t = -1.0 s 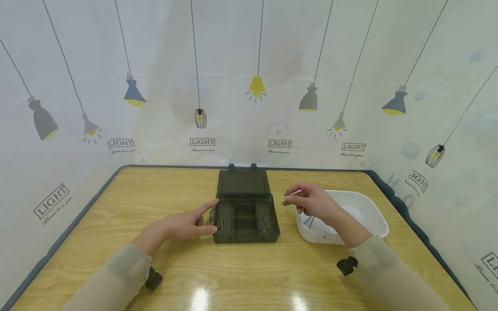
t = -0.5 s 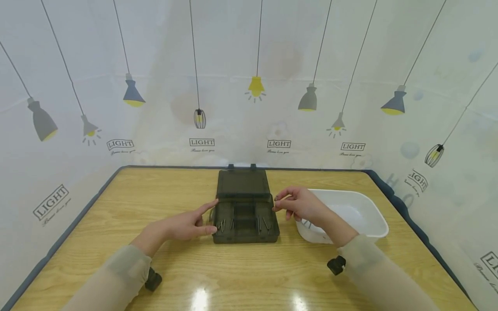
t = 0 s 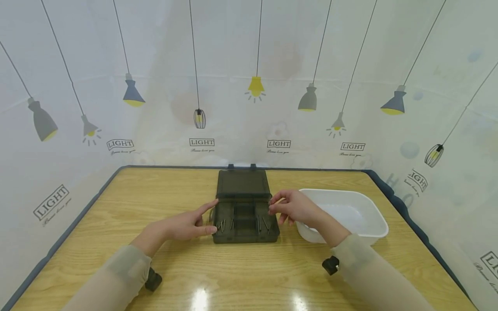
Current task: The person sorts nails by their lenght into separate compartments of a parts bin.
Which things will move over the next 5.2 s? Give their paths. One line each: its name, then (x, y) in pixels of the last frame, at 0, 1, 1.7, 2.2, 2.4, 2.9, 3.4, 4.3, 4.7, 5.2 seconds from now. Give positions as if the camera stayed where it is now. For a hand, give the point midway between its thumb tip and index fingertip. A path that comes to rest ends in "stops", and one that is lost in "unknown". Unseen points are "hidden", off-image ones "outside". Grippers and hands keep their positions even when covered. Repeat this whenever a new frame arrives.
long metal nail: (307, 219) (307, 219) (307, 219) (307, 213) (308, 211) (305, 204) (296, 197) (279, 203) (275, 207) hidden
right hand: (270, 204) (303, 208) (308, 216) (310, 213) (311, 211) (304, 203) (294, 197) (278, 201) (274, 204) (282, 198)

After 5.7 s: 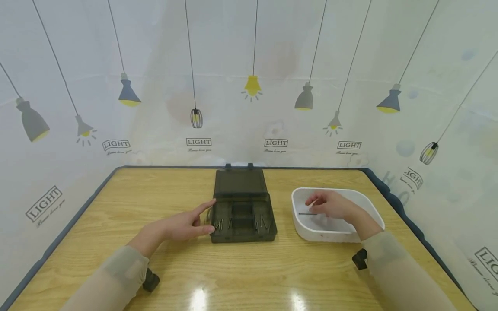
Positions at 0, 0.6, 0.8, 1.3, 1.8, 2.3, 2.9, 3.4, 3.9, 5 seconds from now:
long metal nail: (307, 214) (307, 214) (307, 214) (307, 215) (305, 208) (300, 198) (293, 196) (278, 201) (267, 205) hidden
right hand: (305, 204) (305, 211) (305, 212) (306, 213) (305, 207) (299, 198) (291, 195) (277, 197) (267, 198) (278, 196)

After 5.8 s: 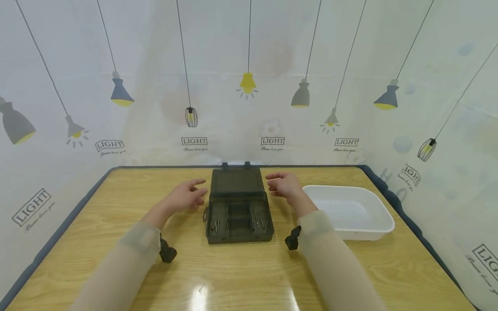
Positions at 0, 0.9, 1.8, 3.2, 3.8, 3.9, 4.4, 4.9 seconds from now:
left hand: (209, 183) (215, 186) (211, 180) (212, 190) (210, 210) (210, 213) (213, 223) (213, 225)
right hand: (267, 179) (262, 187) (263, 181) (267, 189) (269, 208) (270, 210) (267, 220) (266, 224)

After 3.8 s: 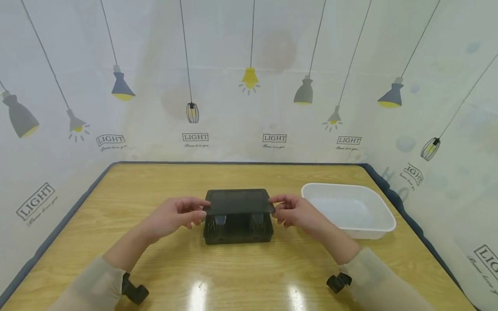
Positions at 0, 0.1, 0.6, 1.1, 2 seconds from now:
left hand: (211, 207) (211, 210) (214, 220) (214, 222) (232, 223)
right hand: (270, 206) (271, 207) (268, 218) (267, 222) (248, 224)

